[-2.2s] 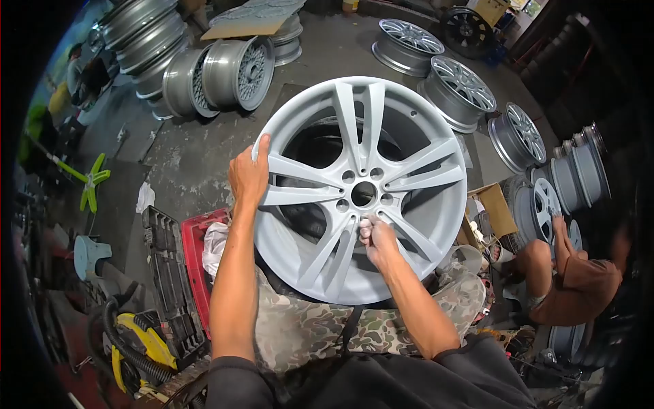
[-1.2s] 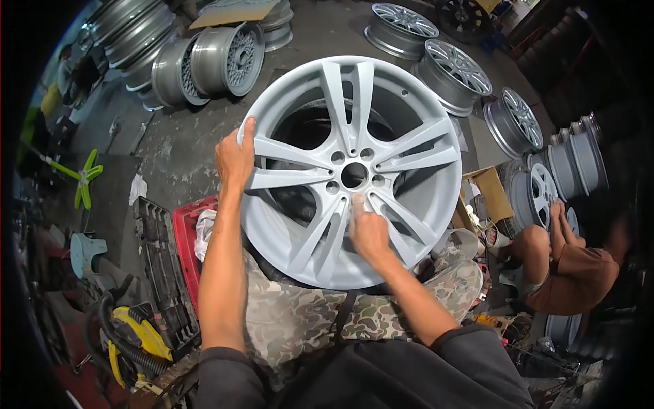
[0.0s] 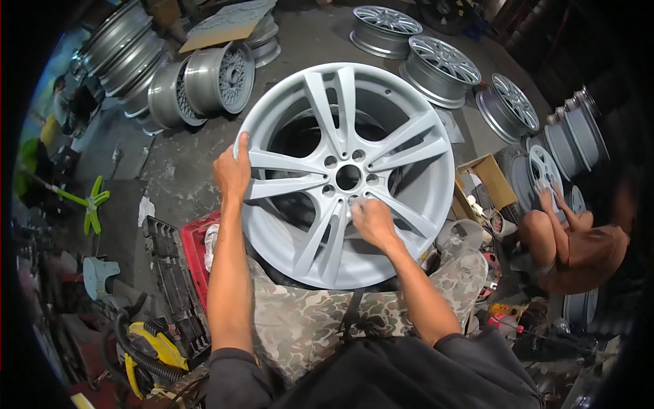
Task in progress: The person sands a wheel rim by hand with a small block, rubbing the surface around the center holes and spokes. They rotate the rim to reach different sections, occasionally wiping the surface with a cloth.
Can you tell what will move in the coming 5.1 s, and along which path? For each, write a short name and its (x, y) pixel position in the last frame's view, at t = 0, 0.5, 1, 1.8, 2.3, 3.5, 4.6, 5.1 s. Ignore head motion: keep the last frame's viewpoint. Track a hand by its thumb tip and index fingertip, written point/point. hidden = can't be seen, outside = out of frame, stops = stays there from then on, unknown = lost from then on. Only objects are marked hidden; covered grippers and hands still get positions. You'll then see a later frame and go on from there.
light gray five-double-spoke wheel rim: (348, 177) (350, 177) (353, 181) (350, 179) (344, 177) (341, 177) (335, 181) (345, 178)
small gray sanding pad: (356, 203) (373, 228) (408, 243) (405, 240) (354, 191) (338, 168) (351, 213) (351, 190)
left hand: (245, 133)/(240, 147) (241, 132)/(231, 129) outside/(519, 387) (295, 180)/(283, 155) (306, 176)/(293, 158) (264, 144)/(259, 149) (277, 148)/(272, 152) (254, 136)/(245, 131)
right hand: (354, 207)/(357, 209) (372, 234)/(368, 234) (407, 246)/(400, 238) (405, 247)/(403, 234) (366, 205)/(354, 188) (353, 183)/(340, 171) (359, 222)/(351, 212) (347, 192)/(349, 191)

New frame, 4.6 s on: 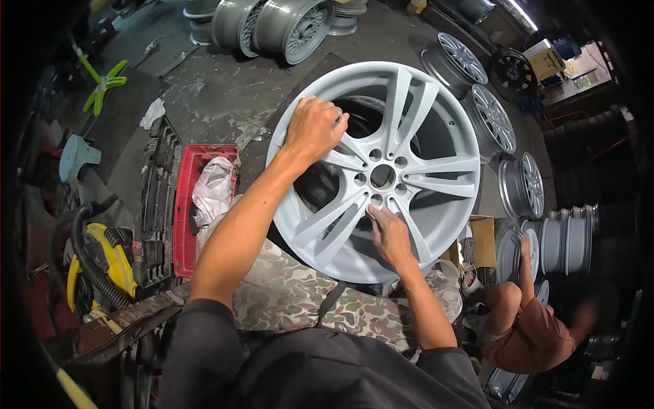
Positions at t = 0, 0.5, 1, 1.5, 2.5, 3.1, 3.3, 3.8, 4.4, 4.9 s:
small gray sanding pad: (372, 210) (382, 189) (380, 190) (376, 173) (392, 188) (374, 206) (374, 209) (371, 201) (373, 206) (372, 196)
left hand: (346, 117)/(337, 118) (330, 94)/(325, 85) (323, 93)/(305, 87) (329, 92)/(309, 89) (328, 92)/(312, 88) (328, 92)/(312, 89) (330, 92)/(313, 89) (328, 93)/(311, 88) (328, 93)/(312, 94) (329, 92)/(313, 92)
right hand: (375, 222)/(372, 208) (378, 190)/(379, 189) (375, 190)/(382, 191) (369, 177)/(379, 182) (391, 190)/(394, 188) (370, 210)/(370, 199) (368, 218)/(367, 202) (369, 212)/(368, 201) (369, 214)/(373, 201) (368, 206)/(370, 193)

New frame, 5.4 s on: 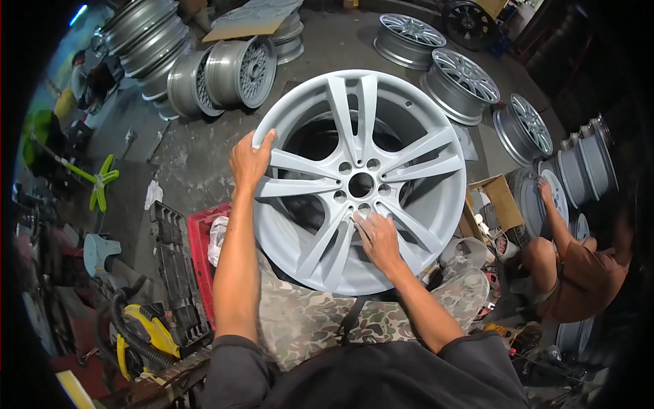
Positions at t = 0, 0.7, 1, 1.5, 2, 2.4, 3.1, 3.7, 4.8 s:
small gray sanding pad: (359, 218) (355, 207) (347, 213) (355, 203) (345, 209) (342, 218) (328, 231) (317, 203) (331, 222)
right hand: (358, 225)/(356, 212) (353, 217)/(353, 206) (345, 221)/(346, 210) (351, 207)/(353, 204) (344, 215)/(349, 212) (340, 221)/(343, 217) (332, 237)/(331, 229) (324, 207)/(331, 206) (337, 229)/(325, 220)

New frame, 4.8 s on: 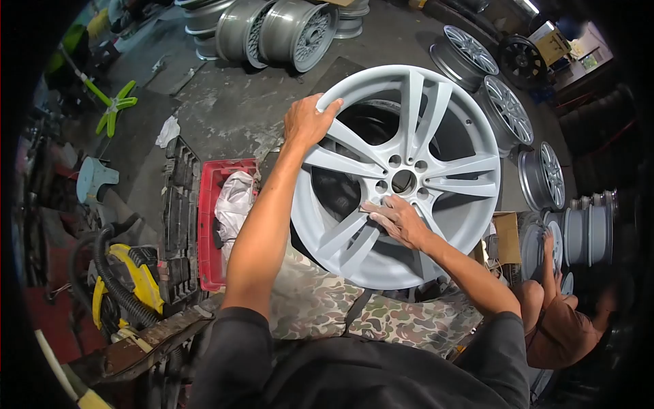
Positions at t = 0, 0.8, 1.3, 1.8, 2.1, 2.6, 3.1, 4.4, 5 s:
small gray sanding pad: (370, 210) (384, 202) (384, 251) (403, 210) (408, 222) (405, 208) (402, 217) (410, 205) (416, 214)
right hand: (374, 218)/(364, 206) (387, 211)/(381, 196) (385, 255)/(385, 245) (407, 226)/(405, 208) (412, 240)/(410, 221) (409, 225)/(407, 205) (402, 238)/(402, 217) (415, 223)/(415, 202) (421, 228)/(416, 212)

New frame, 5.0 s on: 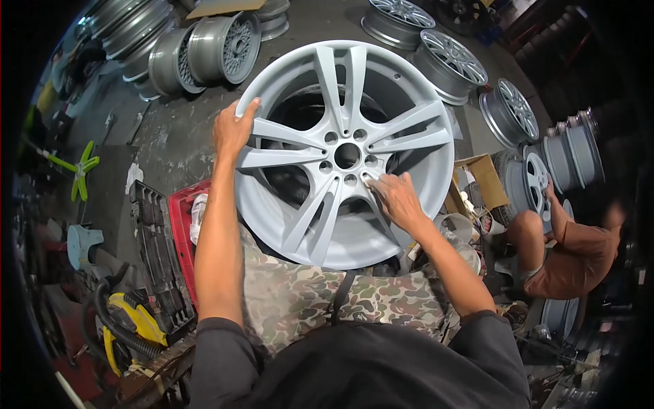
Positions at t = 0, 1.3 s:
small gray sanding pad: (370, 183) (384, 194)
right hand: (380, 196)/(369, 181) (395, 206)/(383, 188)

